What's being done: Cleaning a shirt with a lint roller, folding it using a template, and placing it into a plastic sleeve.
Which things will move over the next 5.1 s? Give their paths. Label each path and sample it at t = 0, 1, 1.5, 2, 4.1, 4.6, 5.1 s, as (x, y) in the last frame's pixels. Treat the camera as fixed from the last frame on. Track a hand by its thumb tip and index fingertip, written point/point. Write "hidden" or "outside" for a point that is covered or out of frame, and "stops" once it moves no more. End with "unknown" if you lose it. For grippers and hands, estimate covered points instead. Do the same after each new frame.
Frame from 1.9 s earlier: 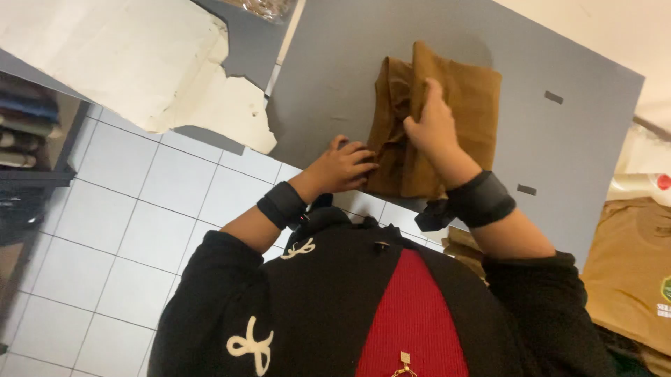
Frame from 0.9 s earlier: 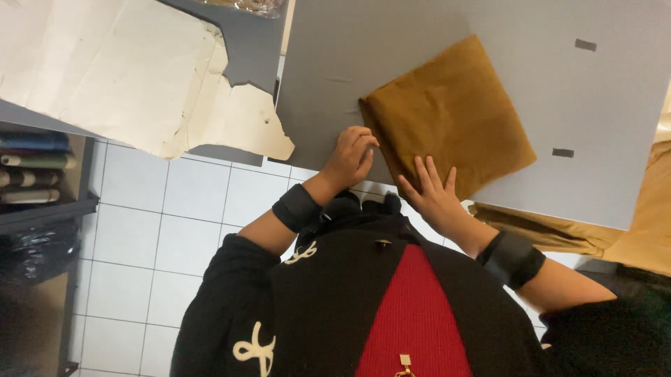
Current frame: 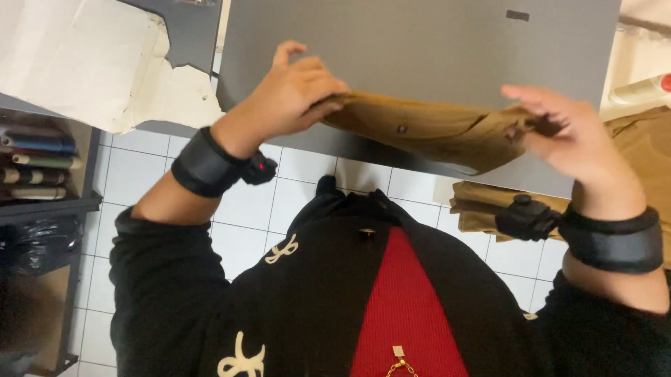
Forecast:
folded brown T-shirt: (430, 128) (427, 82) (423, 79) (413, 76) (493, 73) (475, 58) (463, 51)
clear plastic sleeve: hidden hidden hidden hidden outside outside (328, 33)
left hand: (338, 104)/(343, 94) (370, 120)/(358, 117) (361, 126)/(353, 102) (365, 158)/(379, 131) outside (217, 35)/(219, 42) (359, 132)/(365, 122)
right hand: (517, 135)/(504, 98) (483, 135)/(490, 134) (480, 135)/(496, 113) (443, 161)/(442, 129) (476, 117)/(483, 103) (458, 92)/(470, 77) (441, 84)/(455, 64)

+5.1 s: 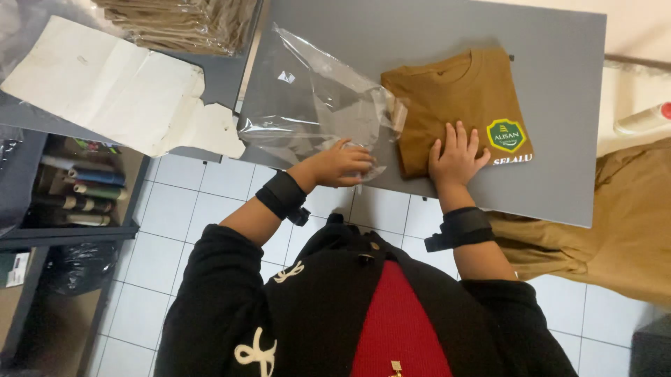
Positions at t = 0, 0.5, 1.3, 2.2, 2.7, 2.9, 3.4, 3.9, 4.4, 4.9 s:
folded brown T-shirt: (457, 113) (473, 127) (533, 144) (495, 150) (505, 169) (490, 179) (472, 166) (446, 177) (442, 182) (451, 155)
clear plastic sleeve: (320, 105) (332, 134) (359, 143) (299, 101) (313, 107) stops
left hand: (358, 182)/(366, 173) (300, 159)/(290, 133) (306, 159)/(307, 138) (296, 154)/(282, 123) (286, 169)/(281, 144) (272, 164)/(263, 138) (379, 202)/(404, 169) (364, 202)/(400, 177) (381, 195)/(406, 205) (402, 144)/(401, 146)
right hand: (438, 141)/(451, 124) (456, 157)/(466, 138) (456, 139)/(472, 128) (405, 211)/(403, 187) (446, 240)/(466, 213) (473, 265)/(477, 245) (484, 233)/(480, 209) (491, 236)/(475, 214) (489, 224)/(478, 214) (505, 167)/(504, 163)

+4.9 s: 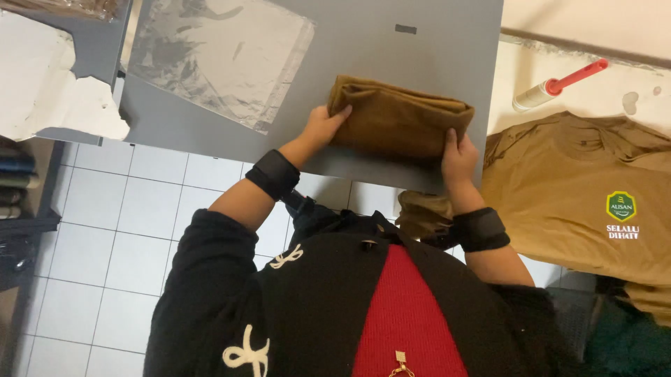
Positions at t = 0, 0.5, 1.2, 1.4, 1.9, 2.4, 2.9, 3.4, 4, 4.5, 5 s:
folded brown T-shirt: (398, 120) (389, 118) (389, 159) (409, 171) (446, 184) (438, 187) (402, 176) (412, 162) (446, 159) (454, 160) (448, 160)
clear plastic sleeve: (220, 58) (220, 58) (220, 58) (219, 60) (318, 65) (372, 70) (391, 73) (361, 90) (308, 84) (279, 79) (305, 96)
left hand: (349, 111)/(350, 114) (350, 100)/(323, 93) (338, 143)/(354, 117) (293, 114)/(268, 84) (294, 120)/(292, 117) (335, 96)/(331, 94) (349, 98)/(344, 96) (314, 126)/(309, 124) (291, 161)/(279, 112) (271, 132)/(253, 94) (297, 127)/(291, 100)
right hand: (449, 131)/(448, 128) (434, 122)/(449, 98) (401, 160)/(389, 138) (425, 175)/(419, 150) (453, 187)/(464, 173) (455, 196)/(459, 178) (412, 186)/(411, 164) (428, 170)/(423, 148) (467, 166)/(463, 144) (467, 165)/(466, 146) (461, 164)/(466, 149)

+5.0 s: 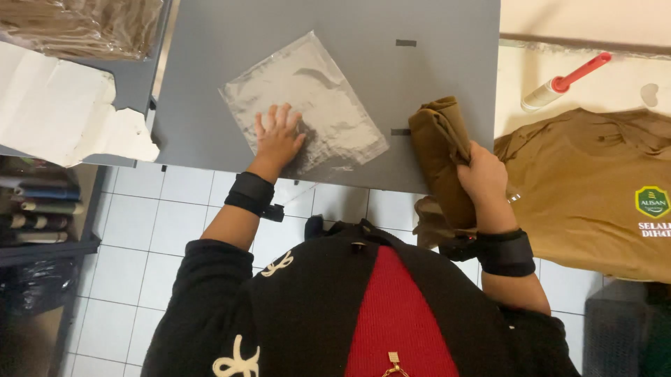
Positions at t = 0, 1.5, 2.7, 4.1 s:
folded brown T-shirt: (446, 159) (438, 177) (390, 156) (399, 100)
clear plastic sleeve: (304, 107) (370, 81) (338, 50) (324, 75)
left hand: (303, 137)/(297, 113) (353, 126)/(346, 125) (365, 99)/(370, 88) (355, 134)/(359, 105)
right hand: (461, 163)/(465, 149) (454, 184)/(459, 168) (395, 163)/(403, 140) (392, 93)/(383, 66)

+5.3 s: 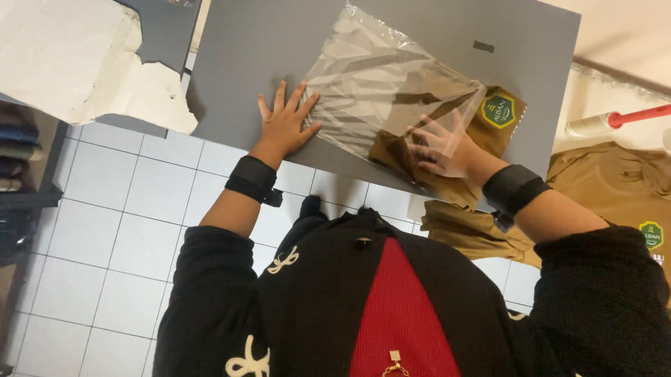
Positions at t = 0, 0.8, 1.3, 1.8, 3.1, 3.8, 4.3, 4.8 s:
folded brown T-shirt: (449, 141) (453, 139) (449, 136) (451, 141) (465, 156) (461, 151) (464, 144) (457, 145)
clear plastic sleeve: (386, 89) (392, 96) (392, 83) (378, 118) (383, 140) (376, 145) (379, 142) (374, 137)
left hand: (320, 126)/(317, 94) (321, 128)/(318, 96) (318, 129)/(314, 96) (310, 126)/(300, 118) (422, 79)/(421, 71) (441, 92)/(436, 89) (442, 94)/(438, 91) (421, 98)/(420, 87)
right hand: (421, 167)/(411, 147) (407, 174)/(385, 163) (440, 116)/(439, 94) (428, 123)/(419, 98) (435, 133)/(435, 115) (426, 140)/(416, 106) (424, 144)/(409, 98) (481, 164)/(457, 135)

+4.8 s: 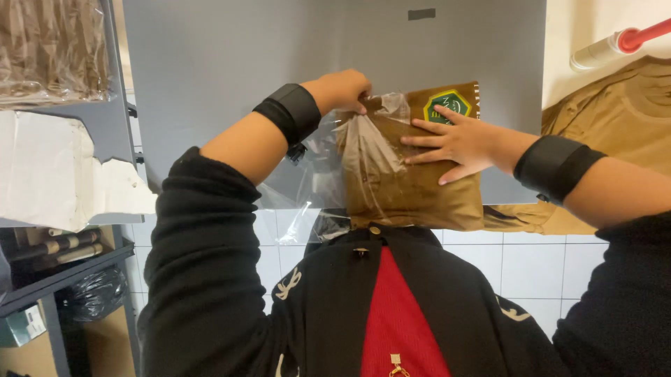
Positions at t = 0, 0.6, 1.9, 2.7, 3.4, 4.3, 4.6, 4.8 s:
folded brown T-shirt: (412, 160) (390, 131) (382, 146) (371, 151) (367, 139) (387, 142) (388, 150) (384, 152)
clear plastic sleeve: (327, 168) (324, 93) (322, 113) (305, 116) (303, 85) (334, 81) (343, 78) (341, 80)
left hand: (365, 114)/(364, 98) (338, 123)/(360, 109) (292, 163)/(297, 157) (310, 192)/(326, 179) (325, 191)/(336, 184) (306, 180)/(323, 163) (325, 177)/(349, 172) (323, 196)/(346, 178)
right hand: (436, 182)/(403, 156) (391, 191)/(378, 149) (349, 228)/(333, 189) (458, 165)/(464, 141) (405, 79)/(402, 51) (474, 116)/(450, 97) (460, 150)/(430, 118) (454, 155)/(424, 146)

